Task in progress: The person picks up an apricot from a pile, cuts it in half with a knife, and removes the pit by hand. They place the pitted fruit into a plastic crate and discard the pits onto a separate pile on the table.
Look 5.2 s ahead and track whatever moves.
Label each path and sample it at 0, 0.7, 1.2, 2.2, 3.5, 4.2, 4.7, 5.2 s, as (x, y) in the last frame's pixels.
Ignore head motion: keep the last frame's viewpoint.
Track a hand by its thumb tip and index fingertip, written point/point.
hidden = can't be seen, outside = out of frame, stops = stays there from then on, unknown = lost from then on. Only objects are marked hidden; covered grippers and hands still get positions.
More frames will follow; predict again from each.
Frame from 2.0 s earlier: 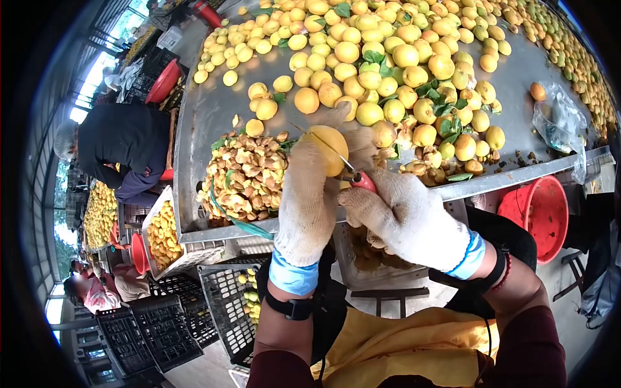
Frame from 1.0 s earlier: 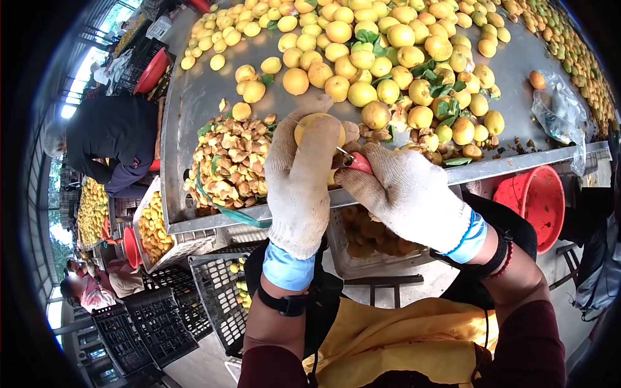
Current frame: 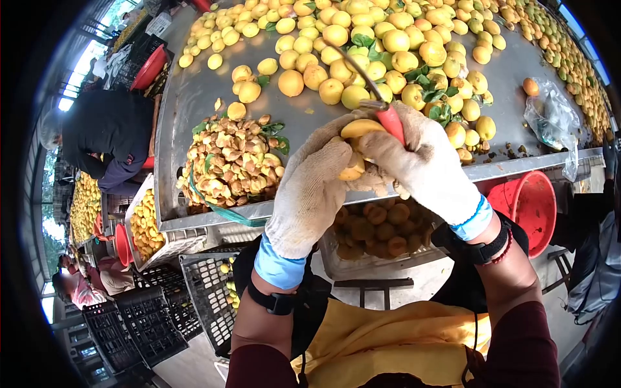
red-handled curved knife: (378, 103) (508, 73) (482, 75) (489, 82) (381, 158) (525, 171) (469, 173) (451, 156)
yellow apricot: (357, 145) (365, 175) (384, 185) hidden hidden hidden hidden hidden
yellow apricot: hidden hidden hidden hidden hidden hidden (456, 152) (399, 143)
left hand: (341, 141)/(360, 117) (346, 137)/(376, 143) (369, 136)/(384, 143) (327, 158)/(331, 142) (589, 196)/(593, 168) (431, 122)/(406, 113) (447, 115)/(460, 123) (377, 127)/(401, 114)
right hand: (361, 147)/(368, 135) (481, 65)/(438, 82) (451, 69)/(413, 102) (462, 71)/(438, 78) (385, 189)/(376, 168) (529, 159)/(505, 168) (472, 188)/(450, 201) (449, 173)/(428, 179)

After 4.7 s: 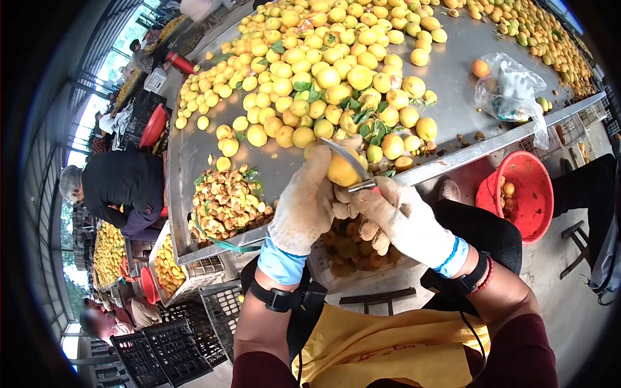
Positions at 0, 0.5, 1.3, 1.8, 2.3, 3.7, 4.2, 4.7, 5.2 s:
red-handled curved knife: (364, 181) (346, 172) (311, 182) (319, 170) (301, 196) (297, 202) (304, 200) (307, 201) (307, 194)
yellow apricot: (345, 168) (304, 173) (281, 186) (275, 177) (274, 176) (275, 180) (282, 176) (284, 178) (285, 180)
left hand: (318, 144)/(352, 142) (282, 167)/(305, 150) (266, 192)/(278, 160) (249, 177)/(280, 152) (250, 185)/(273, 152) (260, 183)/(278, 160) (273, 179)/(289, 160) (267, 175)/(294, 167) (266, 180)/(289, 163)
right hand: (363, 194)/(357, 208) (340, 186)/(336, 194) (297, 197)/(303, 196) (311, 189)/(307, 204) (296, 213)/(299, 221) (286, 219)/(294, 234) (292, 217)/(304, 222) (297, 218)/(313, 219) (297, 213)/(311, 203)

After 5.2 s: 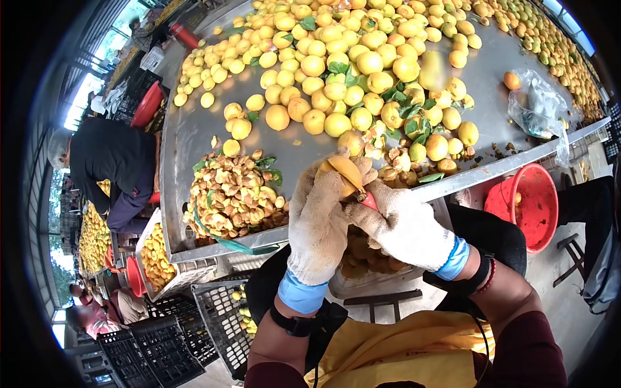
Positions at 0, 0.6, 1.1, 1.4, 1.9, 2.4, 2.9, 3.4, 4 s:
red-handled curved knife: (361, 194) (364, 170) (372, 172) (385, 192) (479, 117) (447, 158) (418, 142) (465, 123) (452, 125)
yellow apricot: (341, 175) (351, 198) (331, 210) (316, 200) (371, 199) (368, 197) (364, 195) (361, 193) (355, 203)
left hand: (320, 173)/(342, 153) (354, 206)/(345, 158) (319, 213)/(334, 181) (305, 204)/(320, 165) (374, 214)/(371, 169) (382, 210)/(374, 176) (373, 209)/(376, 175) (376, 207)/(367, 168) (374, 222)/(368, 178)
right hand: (352, 216)/(361, 205) (353, 206)/(364, 191) (373, 202)/(364, 202) (388, 213)/(393, 208) (455, 94)/(413, 126) (419, 114)/(394, 143) (388, 131)/(358, 135) (430, 107)/(387, 123) (408, 141)/(385, 114)

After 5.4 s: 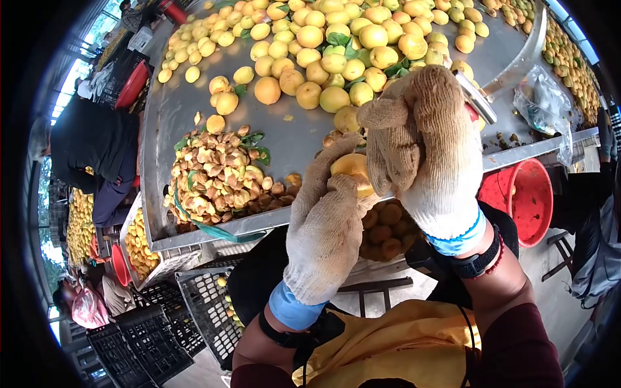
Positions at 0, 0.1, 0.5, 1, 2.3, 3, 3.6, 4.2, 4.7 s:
red-handled curved knife: (480, 95) (483, 102) (471, 76) (463, 81) hidden (501, 141) (512, 182) (501, 150) (356, 359)
yellow apricot: (351, 174) (350, 173) (349, 167) (378, 175) (558, 143) hidden hidden hidden hidden
left hand: (351, 180)/(356, 139) (353, 182)/(353, 141) (346, 173)/(338, 134) (392, 192)/(359, 132) (582, 143)/(540, 115) (420, 263)/(421, 252) (410, 298)/(417, 284) (395, 182)/(398, 185) (353, 172)/(359, 174)
right hand: (447, 67)/(379, 100) (449, 77)/(381, 104) (447, 51)/(410, 85) (437, 59)/(405, 80) (466, 133)/(445, 121) (506, 99)/(491, 108) (527, 124)/(509, 116) (495, 150)/(468, 151) (355, 370)/(341, 364)

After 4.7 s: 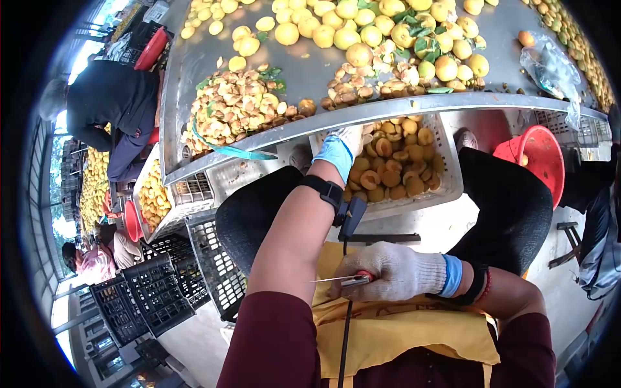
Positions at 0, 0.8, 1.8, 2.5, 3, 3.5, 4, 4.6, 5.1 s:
red-handled curved knife: (353, 279) (365, 302) (393, 226) (542, 100) (506, 109) (363, 149) (322, 192) (295, 230) (510, 183)
left hand: (364, 107)/(370, 111) (408, 135)/(420, 134) (338, 110)/(377, 125) (383, 167)/(389, 154) (450, 206)/(450, 191) (580, 340)/(578, 329) (539, 378)/(534, 372) (560, 364)/(552, 359) (198, 140)/(271, 83)
right hand: (351, 292)/(336, 284) (356, 321)/(336, 320) (369, 239)/(359, 224) (528, 97)/(516, 95) (493, 102)/(480, 101) (331, 151)/(327, 158) (296, 206)/(301, 218) (267, 249)/(276, 257) (482, 191)/(463, 194)

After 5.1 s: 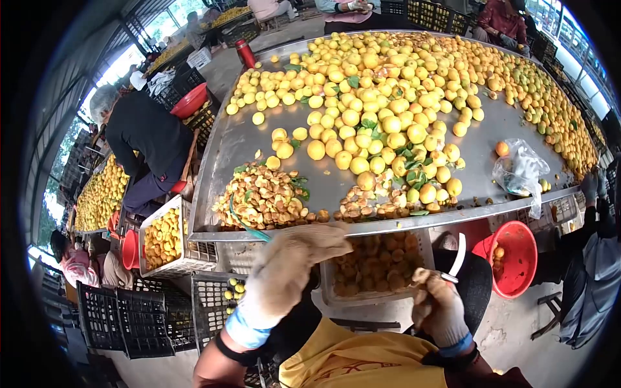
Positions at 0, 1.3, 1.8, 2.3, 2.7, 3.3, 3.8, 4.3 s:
red-handled curved knife: (451, 275) (389, 285) (378, 302) (361, 337) (336, 333) (345, 311) (366, 320) (367, 325)
orange-yellow apricot: (316, 149) (338, 275) (349, 305) (307, 317) (320, 316) (324, 311) (329, 296) (332, 307)
left hand: (305, 247)/(335, 233) (306, 273)/(345, 239) (354, 333)/(347, 278) (259, 291)/(317, 297) (276, 292)/(327, 297) (305, 293)/(329, 292) (291, 263)/(350, 283) (282, 277)/(353, 294)
right hand: (431, 281)/(419, 283) (389, 307)/(385, 304) (362, 323)/(362, 314) (354, 354)/(353, 351) (330, 354)/(347, 337) (336, 329)/(333, 333) (359, 340)/(371, 330) (361, 346)/(384, 329)

